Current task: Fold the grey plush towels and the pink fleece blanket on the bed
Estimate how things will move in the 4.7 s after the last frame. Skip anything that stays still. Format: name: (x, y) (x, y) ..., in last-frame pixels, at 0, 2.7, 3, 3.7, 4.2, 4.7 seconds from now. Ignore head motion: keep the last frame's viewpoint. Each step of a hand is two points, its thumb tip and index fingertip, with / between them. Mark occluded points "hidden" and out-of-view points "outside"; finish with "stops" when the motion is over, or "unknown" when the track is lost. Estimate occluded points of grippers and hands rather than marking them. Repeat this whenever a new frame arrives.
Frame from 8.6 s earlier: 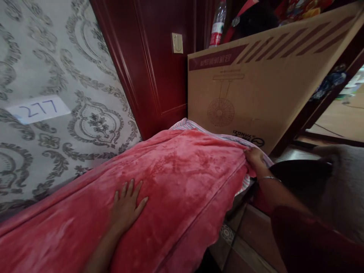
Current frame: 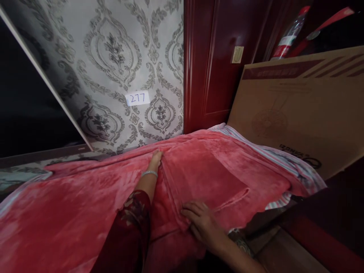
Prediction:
pink fleece blanket: (156, 193) (164, 190) (167, 189) (164, 191) (163, 192) (157, 192)
left hand: (164, 145)/(164, 148) (166, 143)/(163, 142) (184, 149)/(182, 142) (184, 154)/(178, 148) (179, 154)/(174, 148) (192, 187)/(189, 170)
right hand: (192, 217)/(179, 212) (195, 222)/(187, 212) (195, 180)/(193, 165) (187, 198)/(184, 180) (185, 226)/(176, 201) (203, 182)/(201, 168)

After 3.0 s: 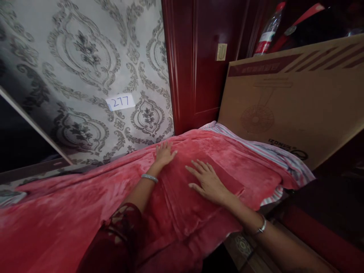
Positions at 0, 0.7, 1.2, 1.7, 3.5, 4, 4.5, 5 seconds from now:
pink fleece blanket: (159, 199) (157, 201) (156, 203) (149, 203) (159, 197) (160, 204) (163, 204) (166, 204)
left hand: (176, 153)/(173, 146) (176, 159)/(170, 152) (171, 159)/(165, 152) (186, 194)/(182, 175) outside (44, 233)/(55, 220) unknown
right hand: (188, 187)/(185, 170) (181, 207)/(177, 187) (180, 241)/(169, 212) (197, 187)/(194, 172) unknown

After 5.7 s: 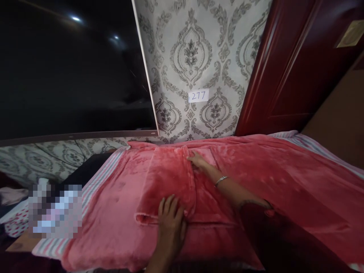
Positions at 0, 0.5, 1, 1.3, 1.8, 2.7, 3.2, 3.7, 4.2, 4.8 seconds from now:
left hand: (179, 215)/(185, 207) (194, 210)/(203, 202) (204, 209)/(212, 203) (205, 211)/(213, 205) (206, 219)/(215, 206) (176, 156)/(173, 151) (177, 156)/(173, 151) (177, 155)/(173, 149) (194, 148)/(194, 147) (197, 147)/(197, 149)
right hand: (185, 158)/(189, 152) (197, 154)/(197, 145) (199, 154)/(200, 147) (197, 148)/(199, 144) (197, 148)/(198, 146) (200, 149)/(199, 151) (200, 148)/(199, 150) (202, 166)/(205, 157) (206, 198)/(209, 174) (214, 206)/(205, 187)

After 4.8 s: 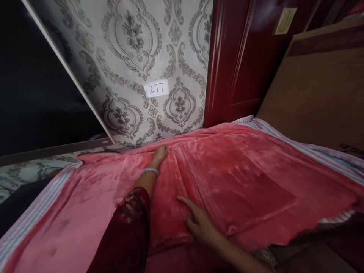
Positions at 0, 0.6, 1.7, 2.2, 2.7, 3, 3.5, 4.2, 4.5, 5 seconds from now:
pink fleece blanket: (188, 190) (192, 190) (196, 195) (195, 188) (192, 192) (190, 198) (156, 187) (161, 194) (163, 194) (160, 193)
left hand: (167, 149)/(168, 150) (171, 153)/(170, 149) (203, 180)/(202, 165) (231, 229)/(231, 204) (235, 240)/(233, 212) (241, 258)/(235, 221) (115, 172)/(132, 171) (126, 193)/(129, 178) (127, 206)/(122, 185) (121, 210)/(112, 197)
right hand: (187, 218)/(176, 197) (165, 231)/(160, 202) (227, 210)/(220, 191) (270, 188)/(264, 175) (272, 185)/(271, 174) (262, 169)/(262, 159) (110, 245)/(94, 220) (189, 178)/(188, 172) (195, 181)/(192, 174) (193, 185)/(191, 174)

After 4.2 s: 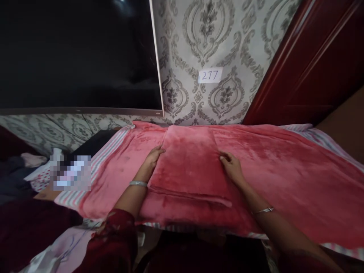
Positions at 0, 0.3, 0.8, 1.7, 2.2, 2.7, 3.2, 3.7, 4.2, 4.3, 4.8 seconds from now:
pink fleece blanket: (189, 163) (190, 163) (188, 162) (192, 163) (187, 169) (251, 184) (229, 119) (201, 172) stops
left hand: (167, 150)/(168, 142) (168, 157)/(163, 145) (162, 160)/(155, 152) (158, 162)/(154, 152) (161, 163)/(156, 147) unknown
right hand: (219, 156)/(217, 153) (223, 160)/(220, 156) (222, 162)/(219, 156) (162, 194)/(159, 165) (187, 164)/(177, 142) (318, 194)/(328, 145) (296, 107)/(302, 95) (265, 190)/(255, 186) (243, 174)/(238, 166) (243, 173)/(238, 168) (241, 180)/(241, 170)

